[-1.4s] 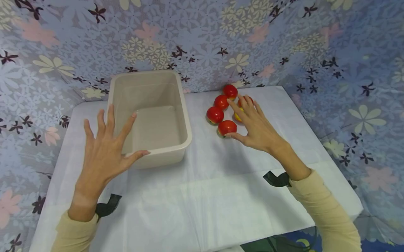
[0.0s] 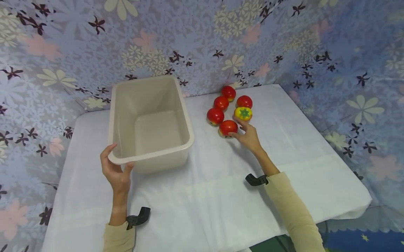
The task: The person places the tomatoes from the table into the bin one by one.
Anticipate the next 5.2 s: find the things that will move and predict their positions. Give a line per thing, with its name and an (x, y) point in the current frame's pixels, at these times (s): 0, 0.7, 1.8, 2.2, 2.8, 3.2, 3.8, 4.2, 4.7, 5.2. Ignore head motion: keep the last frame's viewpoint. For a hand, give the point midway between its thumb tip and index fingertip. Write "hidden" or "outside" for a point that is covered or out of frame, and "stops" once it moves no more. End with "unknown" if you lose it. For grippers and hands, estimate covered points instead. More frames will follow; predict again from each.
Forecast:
red and yellow toy tomato: (228, 128) (227, 128) (223, 118) (208, 107) (173, 110) (171, 117) (168, 122) (168, 123) (143, 118) (143, 118)
right hand: (236, 125) (232, 126) (228, 115) (215, 104) (182, 108) (177, 115) (174, 120) (173, 123) (177, 120) (214, 102)

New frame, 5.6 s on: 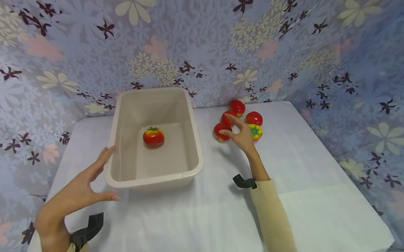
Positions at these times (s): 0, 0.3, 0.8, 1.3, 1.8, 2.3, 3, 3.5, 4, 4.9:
red and yellow toy tomato: (222, 132) (222, 132) (222, 133) (223, 133) (214, 123) (204, 114) (178, 125) (169, 133) (163, 147) (149, 186)
right hand: (229, 122) (226, 129) (226, 135) (228, 134) (222, 122) (218, 112) (199, 119) (190, 124) (190, 124) (230, 113)

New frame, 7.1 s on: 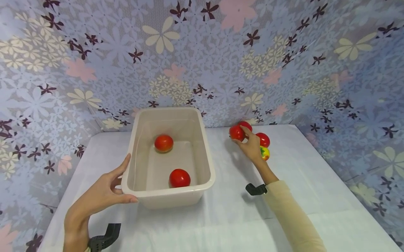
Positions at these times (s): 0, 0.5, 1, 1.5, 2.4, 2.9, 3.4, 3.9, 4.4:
red and yellow toy tomato: (237, 133) (227, 126) (227, 125) (211, 126) (204, 137) (167, 174) stops
left hand: (140, 174) (139, 174) (153, 171) (154, 170) (156, 170) stops
right hand: (241, 133) (233, 126) (234, 125) (220, 126) (213, 135) (240, 133) (261, 136) (264, 144) (266, 147)

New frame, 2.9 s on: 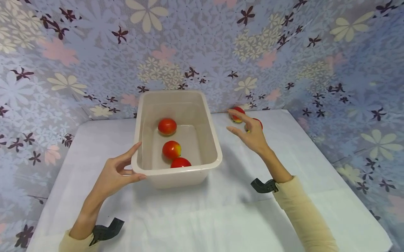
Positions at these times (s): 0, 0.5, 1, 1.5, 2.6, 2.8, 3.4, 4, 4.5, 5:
red and yellow toy tomato: (255, 138) (255, 138) (252, 137) (255, 138) (254, 135) (252, 133) (241, 125) (234, 124) (228, 122) (218, 122)
right hand: (233, 120) (255, 123) (257, 131) (259, 134) (258, 130) (256, 128) (246, 121) (238, 121) (232, 119) (223, 119)

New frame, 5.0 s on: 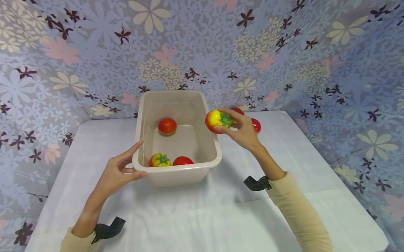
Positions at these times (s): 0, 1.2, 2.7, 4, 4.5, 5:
red and yellow toy tomato: (218, 121) (199, 133) (184, 138) stops
right hand: (223, 119) (207, 126) (242, 110) (260, 122) (258, 124) (261, 122)

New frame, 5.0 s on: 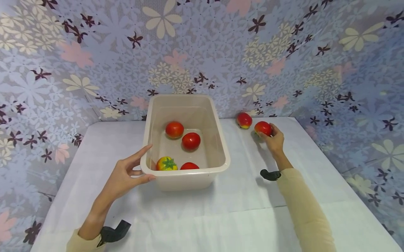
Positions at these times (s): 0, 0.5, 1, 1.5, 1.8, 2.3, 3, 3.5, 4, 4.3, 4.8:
red and yellow toy tomato: (263, 130) (263, 124) (254, 118) (244, 116) (240, 114) (231, 112) (217, 116) (213, 121) (212, 121) (204, 129) (199, 154)
right hand: (269, 128) (270, 121) (259, 116) (250, 115) (246, 113) (237, 111) (224, 115) (220, 119) (219, 120) (222, 120) (239, 116)

